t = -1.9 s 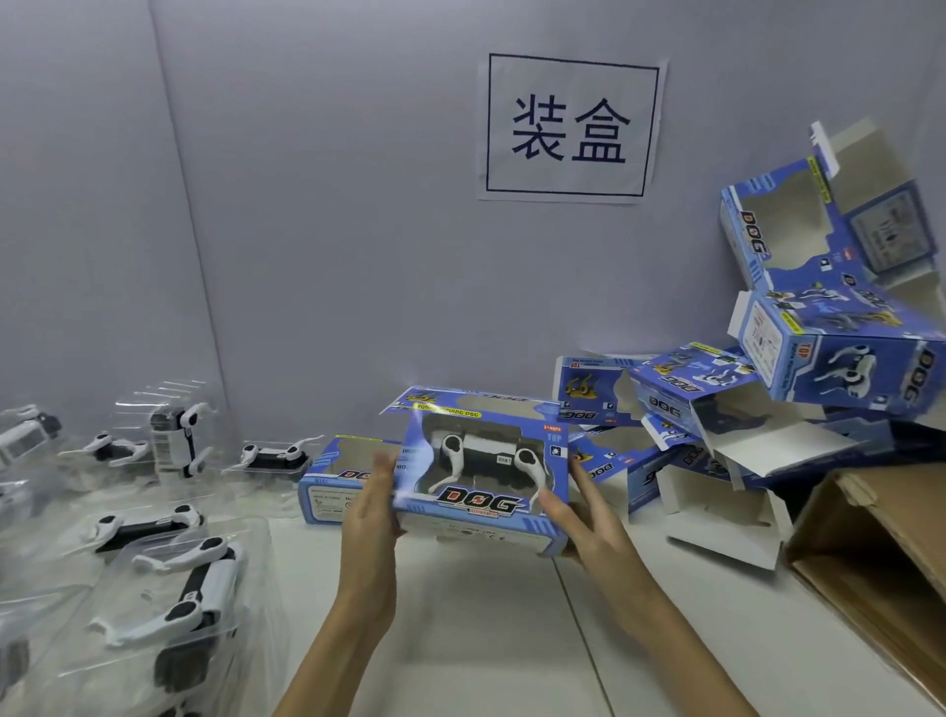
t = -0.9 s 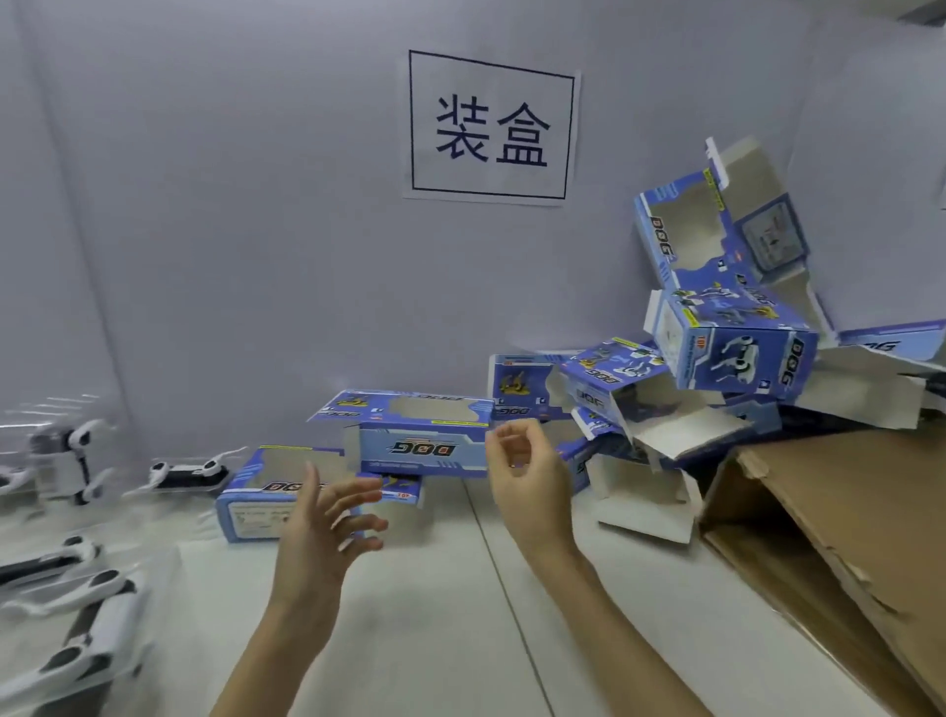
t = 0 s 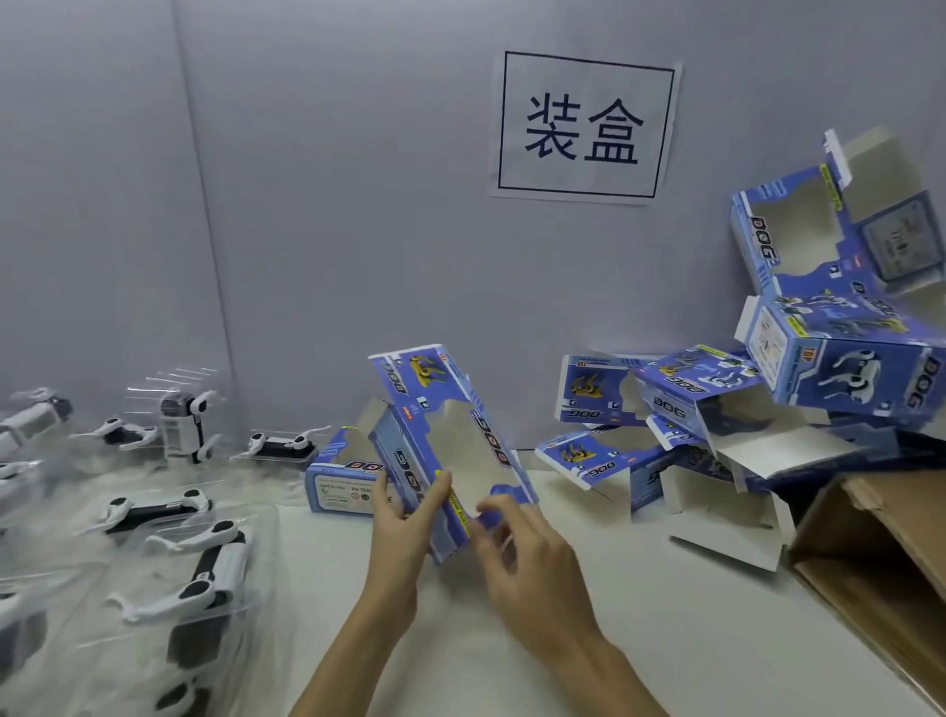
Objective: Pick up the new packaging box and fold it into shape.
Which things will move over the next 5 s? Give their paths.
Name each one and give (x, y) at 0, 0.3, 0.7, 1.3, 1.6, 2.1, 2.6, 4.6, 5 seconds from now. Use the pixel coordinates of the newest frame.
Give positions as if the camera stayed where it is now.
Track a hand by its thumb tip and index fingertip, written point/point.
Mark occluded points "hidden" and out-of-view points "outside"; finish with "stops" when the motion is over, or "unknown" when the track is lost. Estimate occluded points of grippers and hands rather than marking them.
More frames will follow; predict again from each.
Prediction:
blue DOG toy box: (451, 458) (492, 476) (482, 492) (502, 512) (506, 514) (503, 520) (483, 493) (437, 492) (396, 452)
clear blister tray with toy robot dog: (203, 591) (203, 591) (203, 591) (203, 591) (203, 591) (203, 591) (203, 591) (365, 417) (526, 479)
left hand: (452, 473)/(411, 455) (449, 502)/(458, 475) (448, 470)/(419, 424) (492, 486)/(467, 436) (496, 486)/(477, 445) (487, 474)/(442, 429) (463, 462)/(408, 426) (421, 482)/(407, 465) (366, 457)/(350, 449)
right hand: (468, 527)/(473, 514) (545, 470)/(575, 419) (531, 493)/(549, 425) (517, 491)/(558, 429) (514, 480)/(558, 427) (524, 493)/(564, 428) (438, 555)/(537, 442) (412, 380)/(417, 414) (540, 438)/(536, 461)

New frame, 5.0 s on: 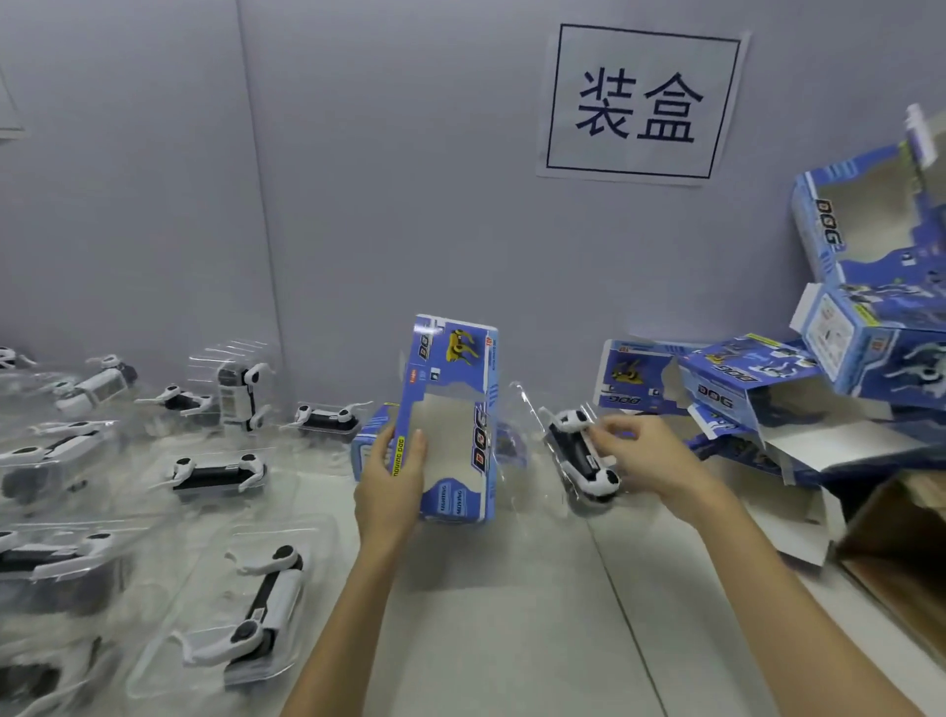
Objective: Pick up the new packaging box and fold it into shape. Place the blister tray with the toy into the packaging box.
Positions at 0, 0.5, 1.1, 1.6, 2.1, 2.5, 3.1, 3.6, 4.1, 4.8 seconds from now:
blue DOG toy box: (448, 426) (453, 427) (476, 440) (503, 455) (498, 471) (510, 476) (513, 475) (507, 502) (508, 527) (518, 516)
clear blister tray with toy robot dog: (578, 457) (577, 494) (601, 489) (626, 430) (633, 371) (583, 318) (555, 326) (569, 344) (549, 436) (517, 514)
left hand: (414, 431)/(397, 422) (416, 432)/(399, 419) (439, 439)/(427, 428) (496, 470)/(429, 393) (469, 460)/(444, 395) (471, 470)/(457, 406) (497, 450)/(467, 391) (507, 447)/(476, 396) (514, 450)/(500, 419) (511, 437)/(512, 418)
right hand: (585, 420)/(580, 443) (560, 454)/(553, 434) (604, 510)/(632, 480) (627, 456)/(657, 438) (634, 394)/(669, 385) (594, 333)/(622, 275) (575, 338)/(544, 253) (597, 361)/(599, 330) (594, 406)/(606, 379) (553, 427)/(554, 414)

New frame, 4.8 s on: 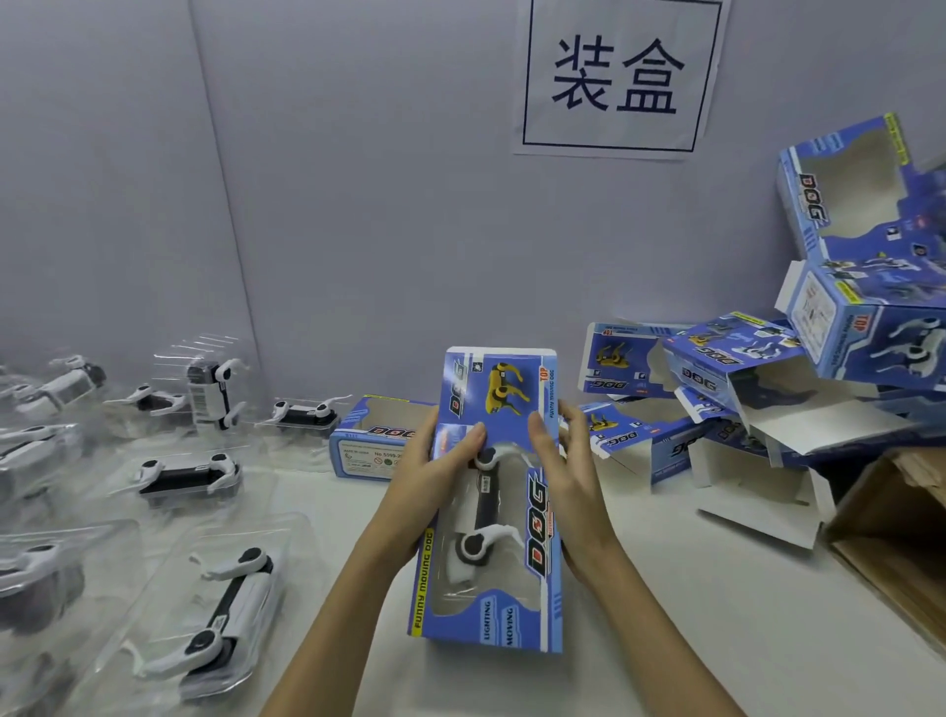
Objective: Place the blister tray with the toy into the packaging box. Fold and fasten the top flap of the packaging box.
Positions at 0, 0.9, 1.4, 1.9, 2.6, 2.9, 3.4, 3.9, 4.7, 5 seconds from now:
blue DOG toy box: (494, 510) (523, 491) (527, 490) (530, 479) (538, 495) (524, 497) (529, 514) stops
clear blister tray with toy robot dog: (485, 510) (514, 520) (516, 523) (524, 501) (522, 432) (521, 405) (523, 434) (527, 436) hidden hidden
left hand: (485, 427)/(486, 407) (512, 437)/(503, 403) (492, 433)/(497, 412) (511, 426)/(512, 401) (500, 439)/(492, 418) (520, 458)/(469, 381) (511, 438)/(510, 429) (503, 425)/(463, 365) (503, 427)/(515, 416) (496, 427)/(512, 416)
right hand: (528, 415)/(530, 401) (567, 411)/(563, 454) (570, 414)/(559, 433) (555, 426)/(594, 386) (576, 441)/(535, 433) (585, 415)/(584, 368) (592, 411)/(540, 436) (576, 423)/(583, 370) (565, 428)/(561, 414) (579, 429)/(564, 402)

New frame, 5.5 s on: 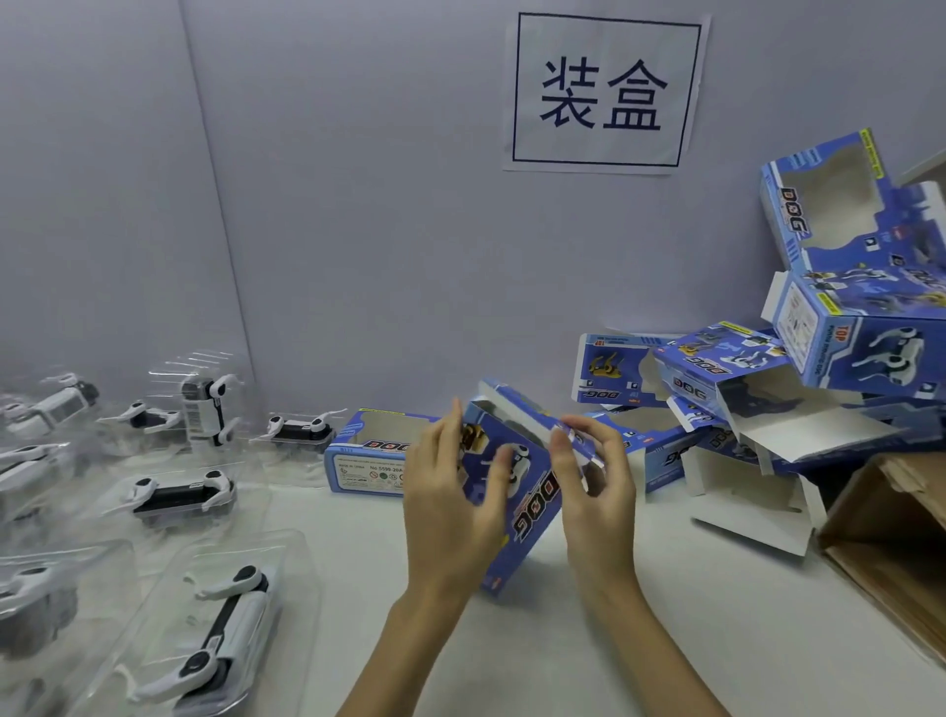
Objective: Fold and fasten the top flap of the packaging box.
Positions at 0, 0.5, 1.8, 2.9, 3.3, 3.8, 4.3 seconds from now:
blue DOG toy box: (510, 491) (467, 494) (467, 502) (454, 496) (464, 484) (481, 493) (480, 490)
left hand: (514, 446)/(464, 401) (544, 545)/(495, 411) (557, 560)/(512, 415) (553, 539)/(497, 406) (561, 504)/(517, 401) (573, 503)/(507, 410) (566, 507)/(504, 413)
right hand: (557, 429)/(562, 422) (553, 448)/(541, 408) (533, 449)/(531, 423) (524, 453)/(510, 411) (527, 451)/(527, 414) (547, 442)/(539, 413) (544, 441)/(539, 412)

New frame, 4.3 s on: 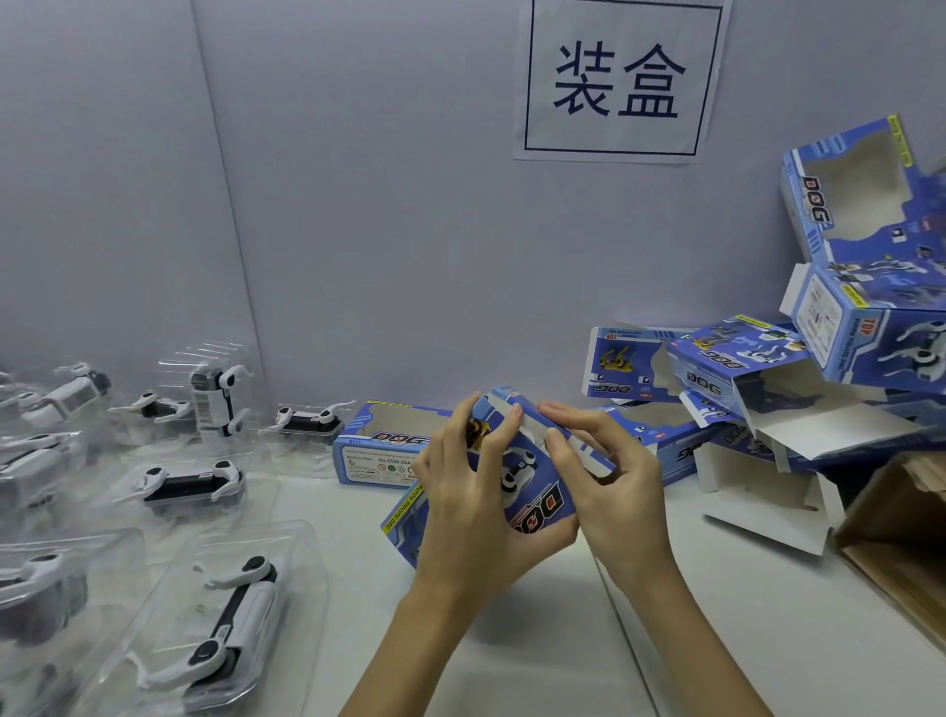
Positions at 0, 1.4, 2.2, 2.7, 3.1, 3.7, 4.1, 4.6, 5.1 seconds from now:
blue DOG toy box: (491, 485) (467, 492) (469, 491) (508, 484) (503, 520) (502, 476) (502, 486) (505, 443) (501, 446)
clear blister tray with toy robot dog: hidden hidden hidden hidden hidden hidden (505, 480) (512, 435) (507, 438)
left hand: (578, 503)/(516, 406) (549, 481)/(495, 417) (539, 485)/(493, 397) (564, 528)/(519, 407) (528, 528)/(512, 421) (521, 514)/(492, 410) (484, 465)/(438, 403) (412, 427)/(448, 414) (438, 426)/(436, 400)
right hand: (557, 435)/(551, 406) (516, 458)/(511, 413) (517, 451)/(507, 409) (573, 429)/(564, 398) (554, 446)/(536, 408) (562, 441)/(548, 432) (551, 447)/(556, 424) (606, 426)/(571, 457) (583, 435)/(567, 425)

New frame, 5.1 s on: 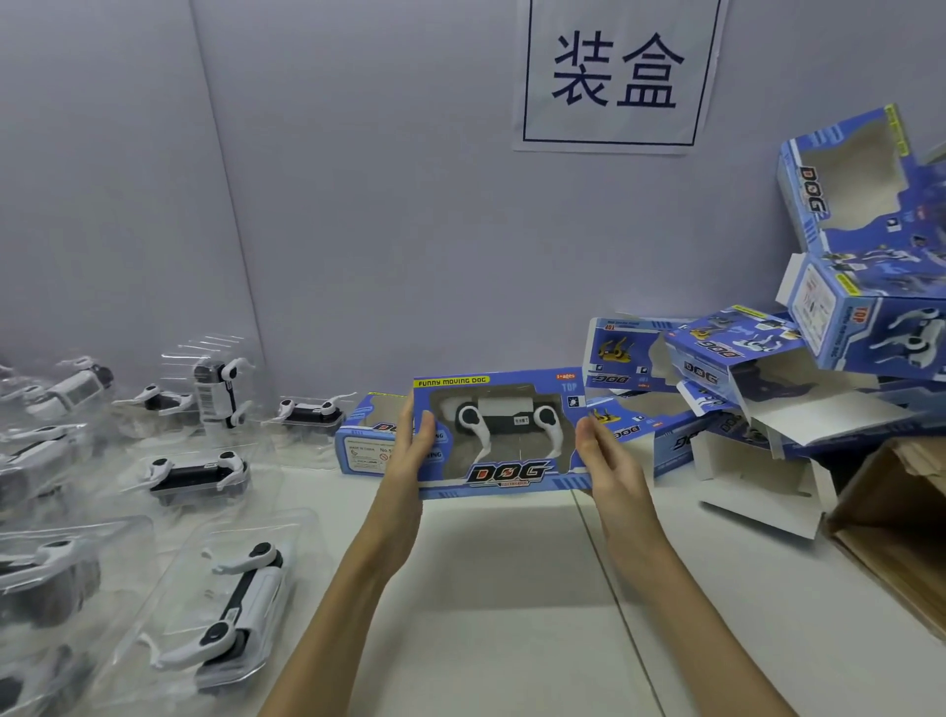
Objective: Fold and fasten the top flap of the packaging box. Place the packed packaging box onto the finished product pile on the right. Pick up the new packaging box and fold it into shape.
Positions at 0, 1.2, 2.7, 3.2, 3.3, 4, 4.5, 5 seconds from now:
blue DOG toy box: (501, 433) (665, 313) hidden hidden hidden hidden hidden hidden
clear blister tray with toy robot dog: (507, 426) (669, 310) hidden hidden hidden hidden hidden hidden
blue DOG toy box: (375, 435) (375, 435) (423, 437) (534, 468) (537, 471) (554, 422) (539, 455) (516, 478)
left hand: (440, 414)/(437, 390) (373, 410)/(429, 416) (439, 461)/(433, 458) (522, 517)/(481, 427) (519, 517)/(481, 429) (534, 470)/(483, 408) (506, 451)/(470, 391) (501, 446)/(475, 407)
right hand: (581, 422)/(566, 413) (674, 384)/(657, 388) (522, 443)/(503, 413) (618, 436)/(604, 424) (621, 432)/(610, 414) (560, 455)/(614, 381) (544, 443)/(583, 379) (524, 459)/(551, 403)

